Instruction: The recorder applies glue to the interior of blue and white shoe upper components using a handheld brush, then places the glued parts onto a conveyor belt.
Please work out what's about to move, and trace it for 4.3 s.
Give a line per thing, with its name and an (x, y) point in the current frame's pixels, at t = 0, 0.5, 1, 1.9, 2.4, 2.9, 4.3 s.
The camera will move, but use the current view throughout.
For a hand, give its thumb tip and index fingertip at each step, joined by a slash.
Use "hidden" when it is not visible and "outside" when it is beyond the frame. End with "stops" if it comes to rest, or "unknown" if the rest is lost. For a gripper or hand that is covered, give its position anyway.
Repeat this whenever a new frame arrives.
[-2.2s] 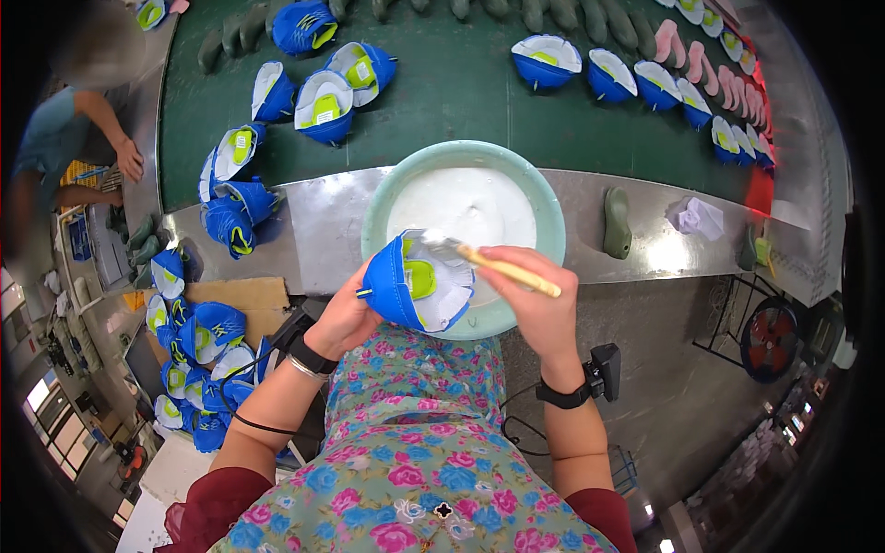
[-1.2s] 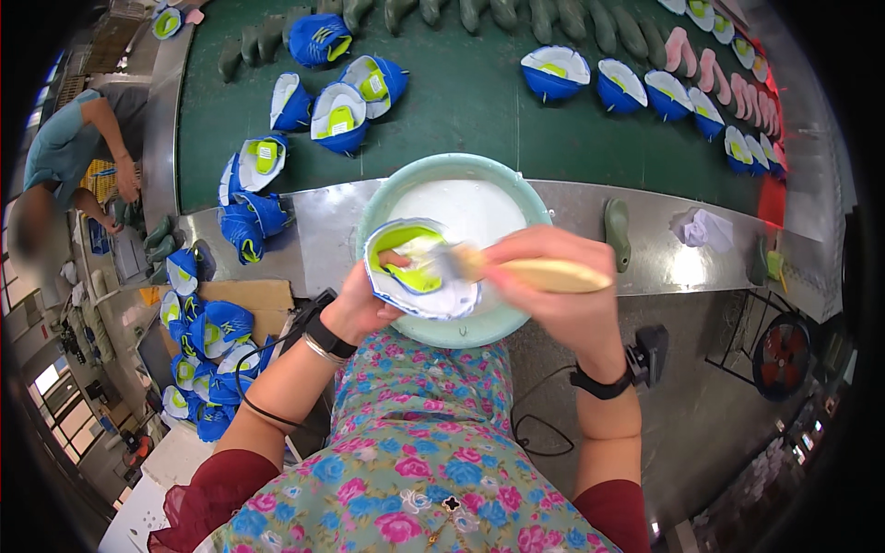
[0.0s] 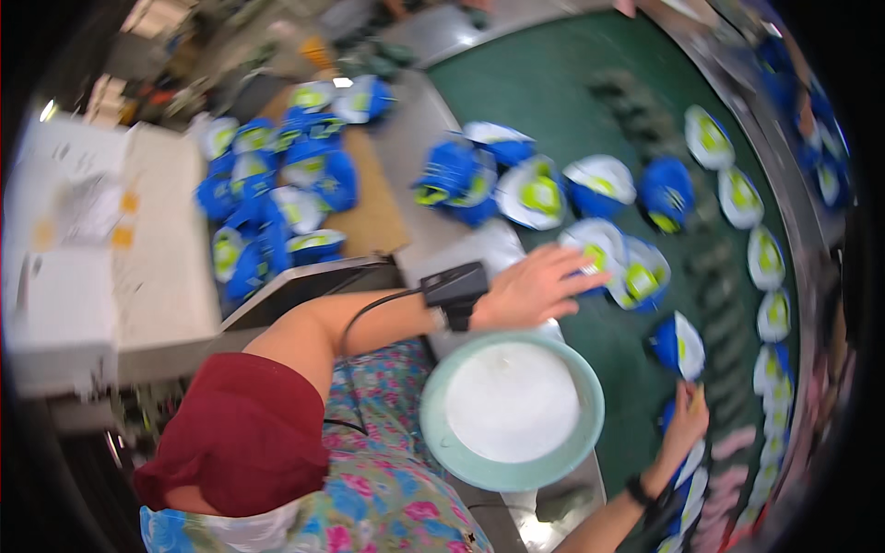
wooden-handled glue brush: (690, 393) (676, 442) (657, 455) (633, 359) (608, 340) (600, 348) (582, 364)
blue and white shoe upper: (270, 246) (270, 246) (270, 246) (279, 226) (297, 223) stops
blue and white shoe upper: hidden (248, 266) (248, 266) (248, 266) (271, 261) hidden hidden
left hand: (568, 307)/(602, 274) (268, 440)/(268, 438) (296, 379)/(300, 381) (269, 218)/(276, 212) (255, 300)/(262, 293) (280, 265)/(284, 259) (279, 252)/(268, 218)
right hand: (683, 384)/(683, 386) (672, 420)/(658, 437) (646, 431)/(633, 449) (606, 333)/(604, 356) (584, 318)/(581, 337) (576, 319)/(574, 339) (563, 331)/(558, 351)

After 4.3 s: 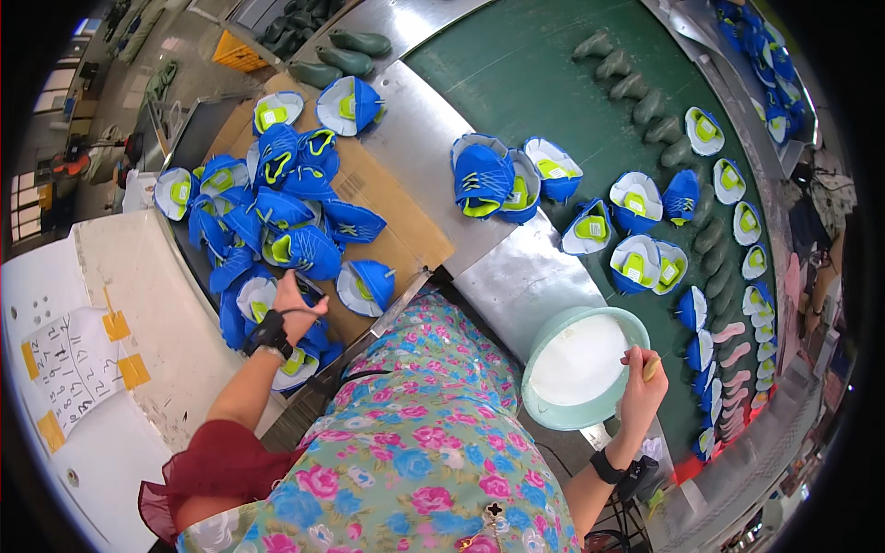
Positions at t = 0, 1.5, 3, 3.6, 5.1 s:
wooden-handled glue brush: (650, 368) (659, 352) (678, 264) (690, 264) (589, 482)
black smartphone: (308, 290) (415, 178) (403, 166) stops
blue and white shoe upper: (680, 196) (680, 196) (680, 196) (680, 196) (596, 483)
blue and white shoe upper: (665, 267) (665, 267) (665, 267) (633, 183) (631, 207)
blue and white shoe upper: (633, 264) (633, 264) (633, 264) (607, 229) (594, 222)
blue and white shoe upper: (589, 228) (589, 228) (589, 228) (589, 171) (570, 196)
blue and white shoe upper: (553, 169) (553, 169) (553, 169) (565, 140) (540, 154)
left hand: (323, 299)/(296, 267) (423, 208)/(398, 169) (539, 173)/(562, 157) (644, 225)/(654, 203) (605, 366)/(612, 356)
right hand: (637, 348)/(631, 357) (652, 338)/(647, 348) (664, 258)/(667, 260) (679, 255)/(675, 259) (550, 479)/(576, 449)

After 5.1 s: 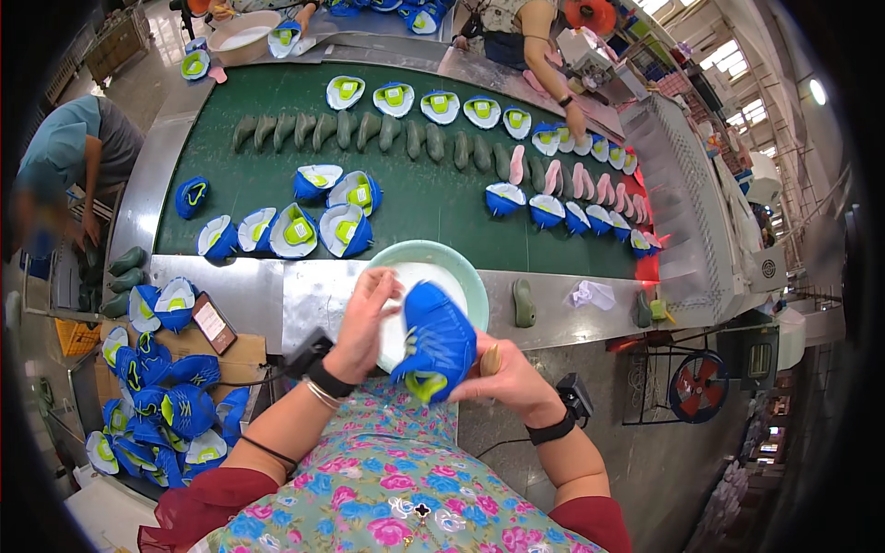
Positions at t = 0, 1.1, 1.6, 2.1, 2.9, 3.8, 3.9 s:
wooden-handled glue brush: (489, 359) (456, 299) (462, 321) (446, 291) (469, 207) (413, 235) (410, 246)
blue and white shoe upper: (436, 343) (400, 334) (394, 312) (377, 317) (442, 199) (479, 197) (479, 197)
blue and white shoe upper: (355, 192) (355, 192) (355, 192) (355, 192) (355, 192) (382, 225) (377, 235)
left hand: (388, 284)/(395, 275) (382, 341)/(376, 318) (379, 319)/(373, 292) (360, 308)/(374, 317) (410, 202)/(412, 179) (380, 240)/(373, 190) (376, 249)/(368, 198)
right hand: (448, 393)/(437, 351) (448, 305)/(448, 292) (454, 314)/(457, 320) (443, 283)/(444, 277) (453, 216)/(454, 217) (394, 241)/(391, 227) (389, 253)/(385, 241)

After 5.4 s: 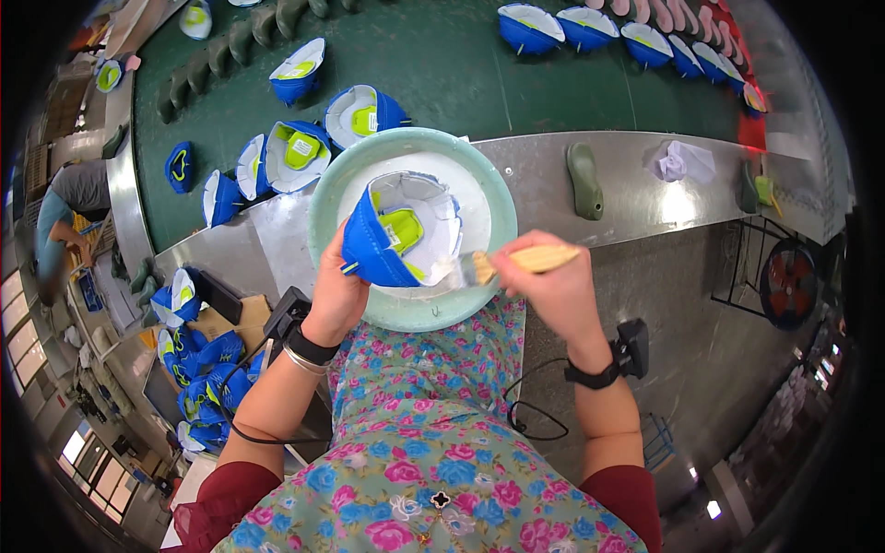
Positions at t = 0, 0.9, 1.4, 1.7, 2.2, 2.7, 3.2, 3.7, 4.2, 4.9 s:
wooden-handled glue brush: (512, 263) (490, 197) (454, 42) (429, 34) (347, 81) (373, 264) (407, 256) (434, 291) (433, 258) (354, 286)
blue and white shoe upper: (402, 231) (373, 238) (444, 40) (460, 21) stops
blue and white shoe upper: (362, 116) (362, 116) (362, 116) (358, 82) (228, 106) (299, 392) (324, 311) (347, 276) (331, 266) (320, 285)
left hand: (368, 241)/(369, 208) (344, 217)/(358, 208) (365, 105)/(374, 70) (340, 86)/(338, 72) (300, 183)/(274, 133) (290, 393)/(301, 356) (304, 310)/(308, 275) (330, 287)/(323, 246) (301, 271)/(306, 249) (281, 264)/(297, 250)
right hand: (494, 264)/(500, 263) (460, 174)/(468, 186) (453, 69)/(462, 54) (410, 41)/(419, 34) (297, 58)/(303, 66) (354, 241)/(355, 232) (402, 260)/(404, 242) (420, 283)/(429, 288) (423, 253)/(431, 252) (339, 265)/(349, 269)

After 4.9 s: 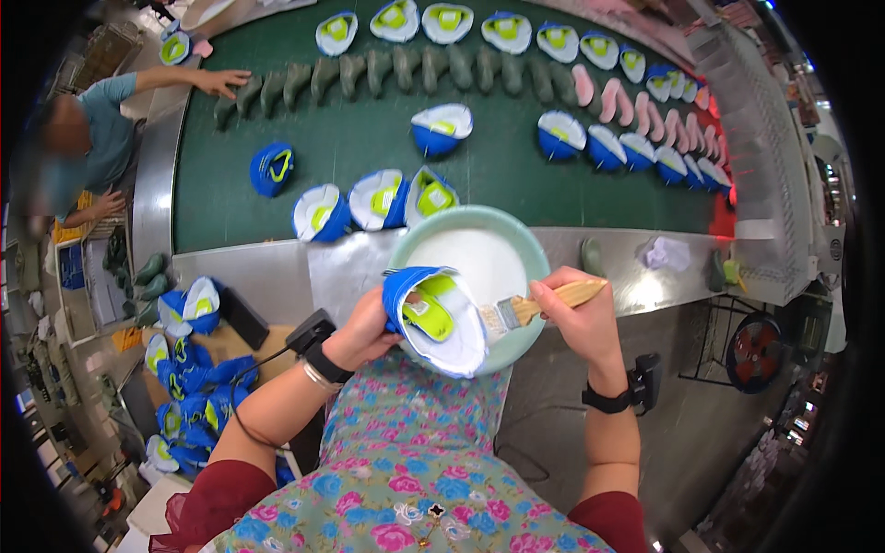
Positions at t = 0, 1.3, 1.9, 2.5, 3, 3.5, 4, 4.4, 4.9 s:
wooden-handled glue brush: (539, 304) (428, 164) (414, 368) (463, 302) (477, 301) (476, 347) (383, 332) (451, 303) (440, 152)
blue and white shoe upper: (434, 319) hidden (508, 138) stops
blue and white shoe upper: (441, 129) (406, 143) (378, 335) (401, 411) (419, 335) (402, 316) (382, 359) (364, 298) (430, 150)
left hand: (412, 291)/(423, 283) (389, 199)/(378, 154) (377, 371)/(376, 300) (377, 429)/(397, 385) (392, 335)/(394, 307) (382, 329)/(375, 291) (372, 332)/(383, 352) (343, 290)/(350, 284) (330, 153)/(318, 132)
right hand: (534, 287)/(533, 293) (417, 188)/(422, 168) (388, 394)/(393, 370) (461, 307)/(464, 295) (469, 308)/(468, 292) (462, 347)/(468, 347) (386, 329)/(380, 321) (434, 285)/(438, 283) (433, 175)/(437, 165)

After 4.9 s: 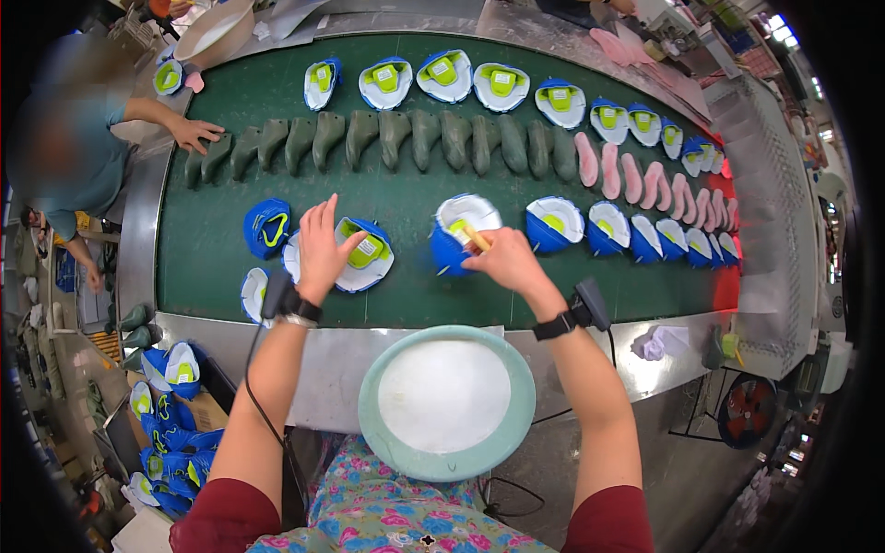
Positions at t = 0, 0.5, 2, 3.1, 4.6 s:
wooden-handled glue brush: (476, 238) (423, 257) (559, 511) (560, 444) (542, 430)
blue and white shoe upper: (463, 234) hidden (575, 245) stops
blue and white shoe upper: (362, 254) (374, 211) (429, 527) (454, 512) (455, 435)
left hand: (347, 224)/(335, 196) (356, 230)/(347, 210) (461, 504)/(481, 445) (442, 545)/(449, 501) (437, 435)/(442, 401)
right hand: (465, 265)/(470, 252) (393, 209)/(386, 231) (543, 512)/(543, 493) (562, 446)/(557, 444) (532, 438)/(534, 422)

